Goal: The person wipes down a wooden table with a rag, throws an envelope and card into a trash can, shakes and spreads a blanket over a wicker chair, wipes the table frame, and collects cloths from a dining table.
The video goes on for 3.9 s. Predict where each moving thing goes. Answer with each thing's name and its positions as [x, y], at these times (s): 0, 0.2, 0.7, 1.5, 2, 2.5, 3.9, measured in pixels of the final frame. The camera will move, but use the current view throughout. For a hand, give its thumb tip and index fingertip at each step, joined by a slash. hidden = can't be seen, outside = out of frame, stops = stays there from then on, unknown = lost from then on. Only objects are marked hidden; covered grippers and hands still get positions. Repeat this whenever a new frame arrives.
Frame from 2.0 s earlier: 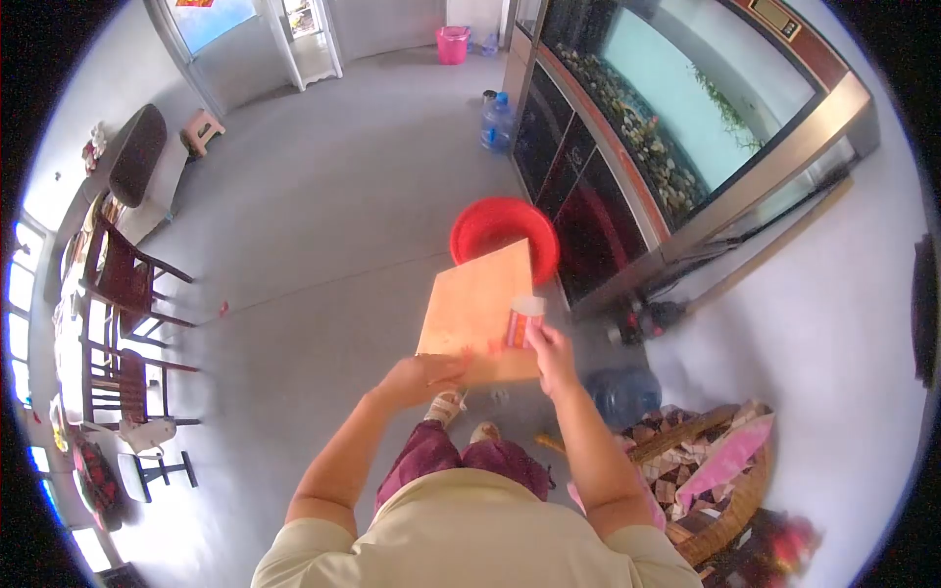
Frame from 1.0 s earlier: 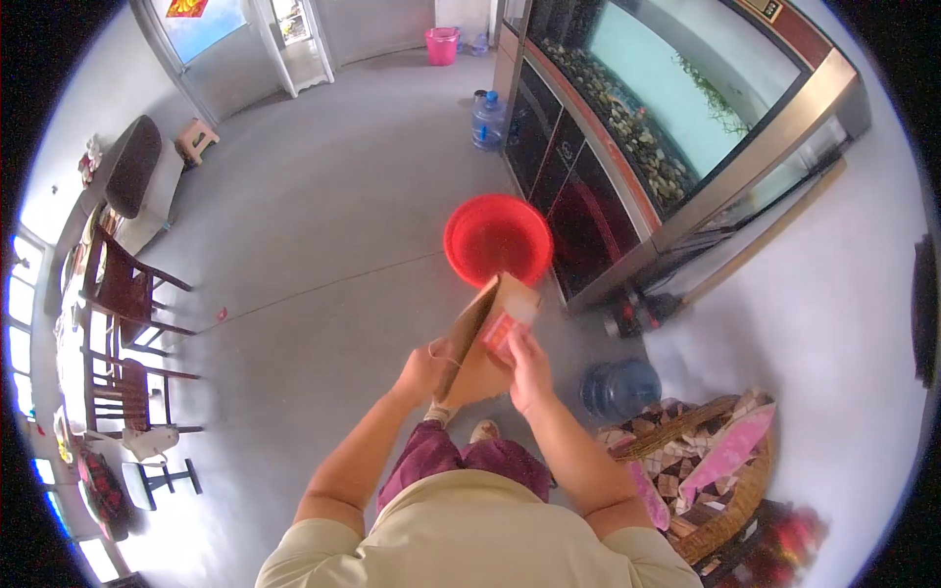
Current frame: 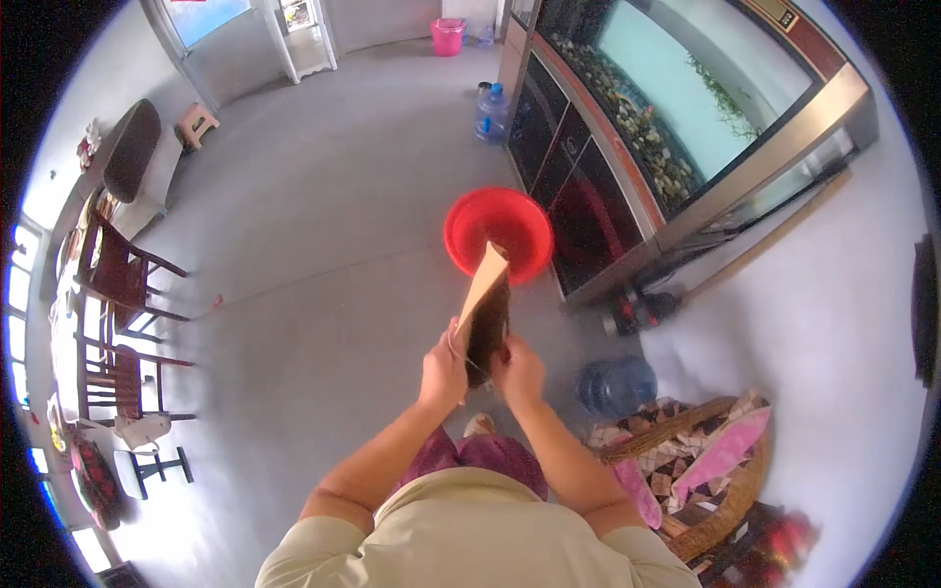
brown paper envelope: [485, 312] [487, 311] [500, 307] [498, 299] [437, 283] [341, 230] [334, 75]
left hand: [458, 335]/[456, 315] [446, 337]/[444, 314] [457, 340]/[454, 313] [429, 338]/[424, 308] [339, 279]/[352, 263] [272, 218]/[295, 208] [291, 98]/[300, 105]
right hand: [501, 353]/[504, 344] [527, 341]/[531, 335] [531, 347]/[536, 340] [538, 334]/[546, 330] [530, 291]/[533, 287] [411, 235]/[412, 225] [385, 65]/[384, 76]

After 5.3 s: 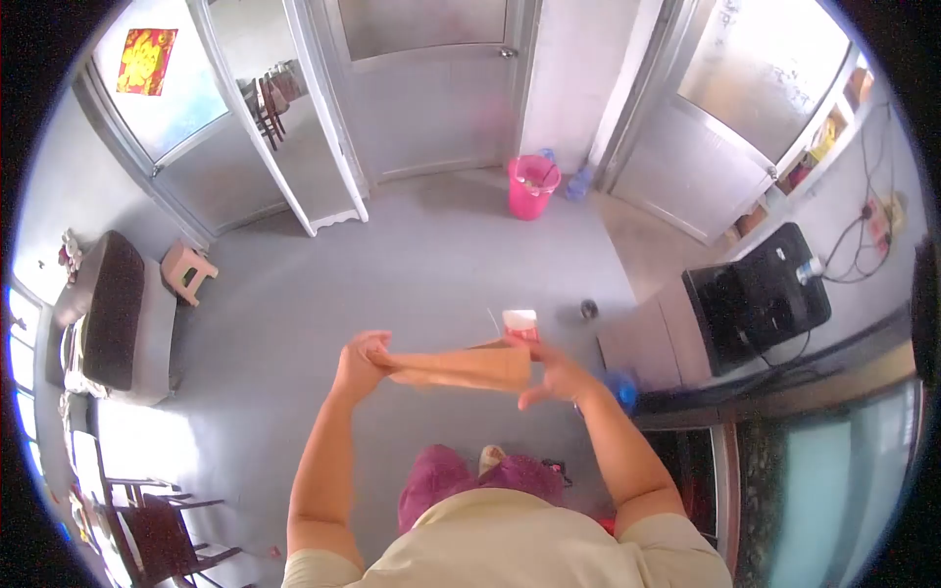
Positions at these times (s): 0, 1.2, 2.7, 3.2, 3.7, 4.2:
brown paper envelope: [459, 367] [535, 160] [542, 168] [530, 189] [535, 178] [534, 178]
small red and yellow card packet: [520, 326] [552, 161] [546, 162] [521, 187] [534, 182] [545, 167]
left hand: [394, 363]/[388, 357] [518, 132]/[525, 130] [539, 171]/[536, 172] [529, 179]/[530, 179] [525, 170]/[529, 174] [544, 164]/[544, 169]
right hand: [516, 407]/[510, 341] [553, 162]/[546, 154] [536, 155]/[545, 158] [516, 182]/[515, 187] [532, 179]/[540, 183] [552, 167]/[555, 164]

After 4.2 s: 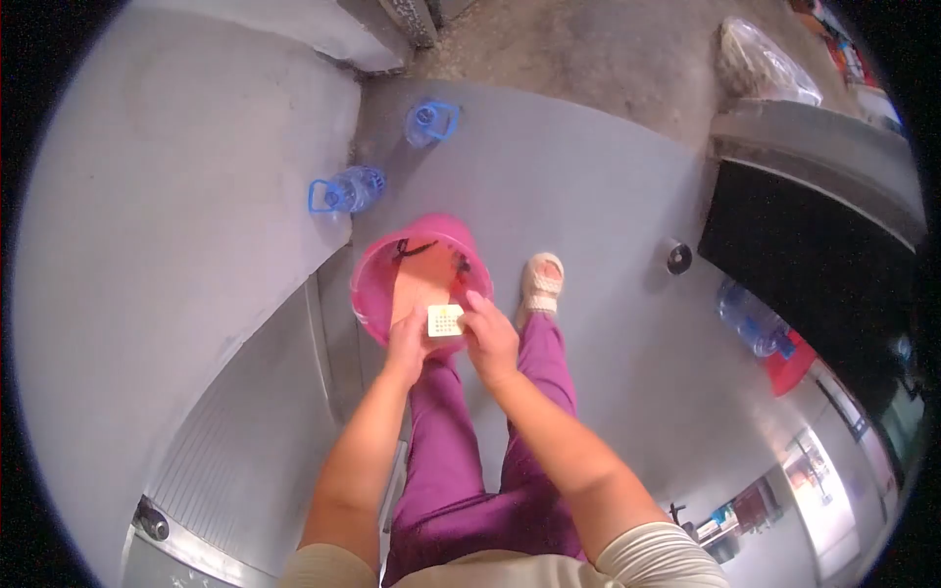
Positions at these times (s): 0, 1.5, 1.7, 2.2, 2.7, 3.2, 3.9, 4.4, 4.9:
small red and yellow card packet: [445, 320] [486, 341] [473, 344] [444, 344] [447, 296] [447, 296] hidden hidden hidden
left hand: [428, 312]/[440, 308] [458, 353]/[460, 333] [444, 358]/[441, 339] [413, 357]/[411, 343] [400, 351]/[395, 326] [599, 502]/[611, 452] [820, 490]/[796, 482] [850, 503]/[844, 484] [818, 514]/[815, 505]
right hand: [470, 322]/[466, 318] [524, 352]/[533, 327] [510, 354]/[520, 329] [489, 358]/[497, 342] [479, 373]/[484, 360] [583, 406]/[530, 397] [795, 484]/[806, 452] [793, 482]/[792, 473] [785, 511]/[786, 504]

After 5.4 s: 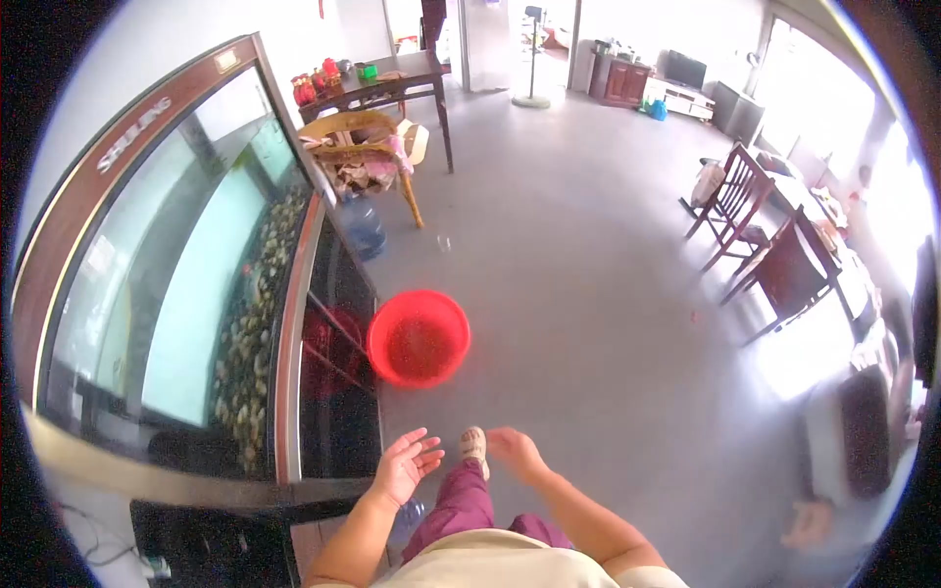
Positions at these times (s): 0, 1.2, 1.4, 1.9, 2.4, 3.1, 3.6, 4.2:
green box with a phone on top: [366, 71] [366, 71] [366, 71] [366, 71] [366, 71] [366, 71] [361, 73] [335, 82]
left hand: [417, 444]/[423, 431] [452, 157]/[449, 160] [437, 136]/[434, 137] [435, 104]/[433, 109] [418, 91]/[416, 93] [384, 69]/[380, 69] [375, 78]/[367, 79] [331, 113]/[325, 111]
right hand: [488, 444]/[489, 435] [492, 144]/[490, 146] [475, 129]/[474, 131] [463, 104]/[462, 106] [437, 84]/[436, 87] [388, 63]/[386, 61] [366, 71]/[367, 70] [341, 85]/[337, 81]

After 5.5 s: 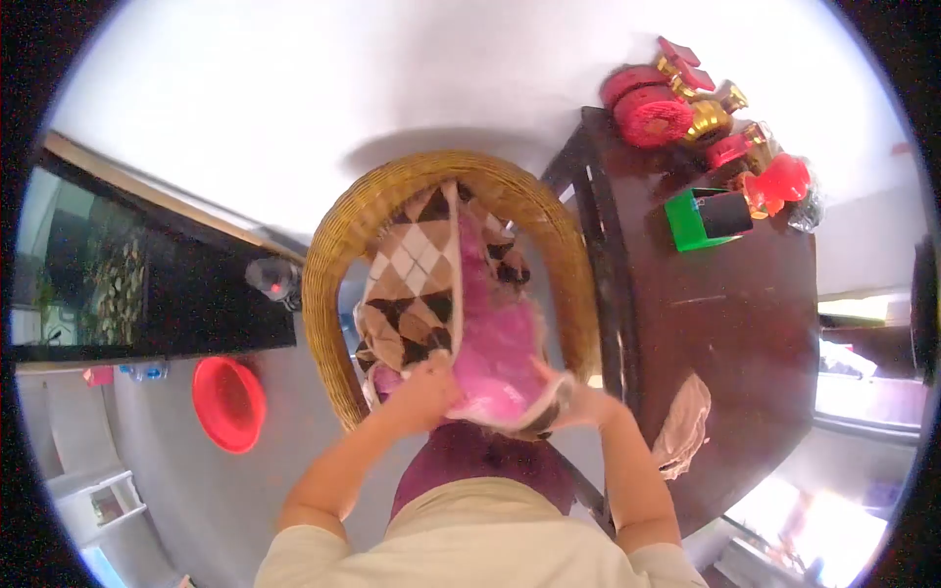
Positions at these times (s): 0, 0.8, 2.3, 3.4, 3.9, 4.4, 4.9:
brown argyle blanket with pink backing: [448, 316] [493, 380] [482, 357] [455, 498] [434, 587] [445, 567] [435, 536]
left hand: [439, 406]/[455, 395] [442, 465]/[420, 444] [325, 369]/[325, 349] outside outside outside outside
right hand: [537, 424]/[527, 364] [572, 520]/[571, 471] [645, 418]/[652, 390] [555, 579]/[558, 567] outside outside [541, 577]/[533, 576]

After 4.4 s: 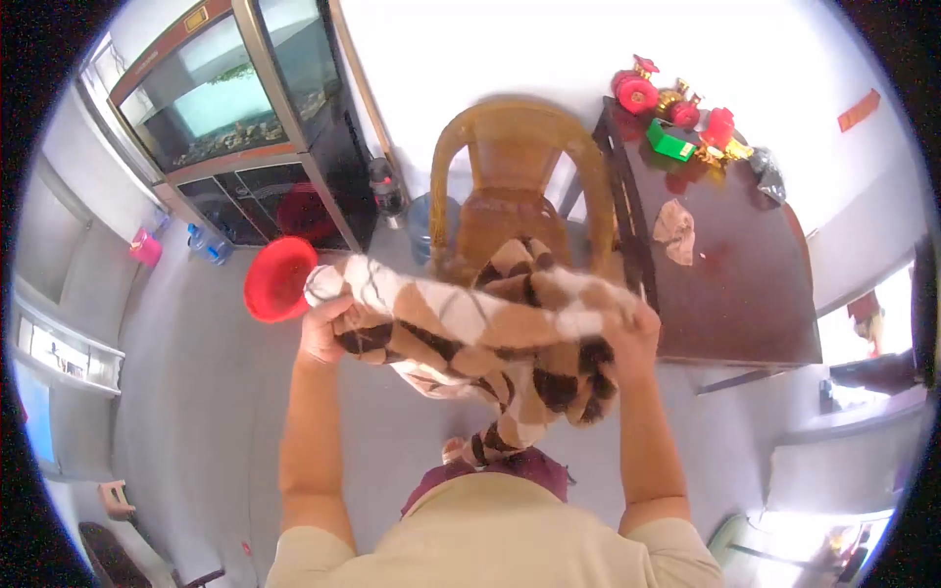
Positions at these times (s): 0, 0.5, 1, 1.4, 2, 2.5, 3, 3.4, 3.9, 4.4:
brown argyle blanket with pink backing: [478, 331] [479, 372] [488, 393] [494, 398] [501, 390] [509, 400] [515, 368] [509, 338] [484, 342] [478, 379]
left hand: [343, 295]/[352, 289] [366, 374]/[384, 345] [393, 422]/[411, 411] [447, 440]/[459, 430] [472, 381]/[455, 394] [480, 415]/[486, 402] [394, 347]/[416, 342] [275, 325]/[290, 318] [284, 366]/[278, 354] [304, 432]/[297, 417]
right hand: [591, 318]/[598, 290] [568, 413]/[559, 414] [575, 421]/[567, 417] [543, 413]/[535, 418] [489, 450]/[494, 439] [541, 381]/[522, 391] [628, 333]/[617, 322] [675, 301]/[673, 279] [672, 287]/[661, 282] [652, 329]/[651, 319]

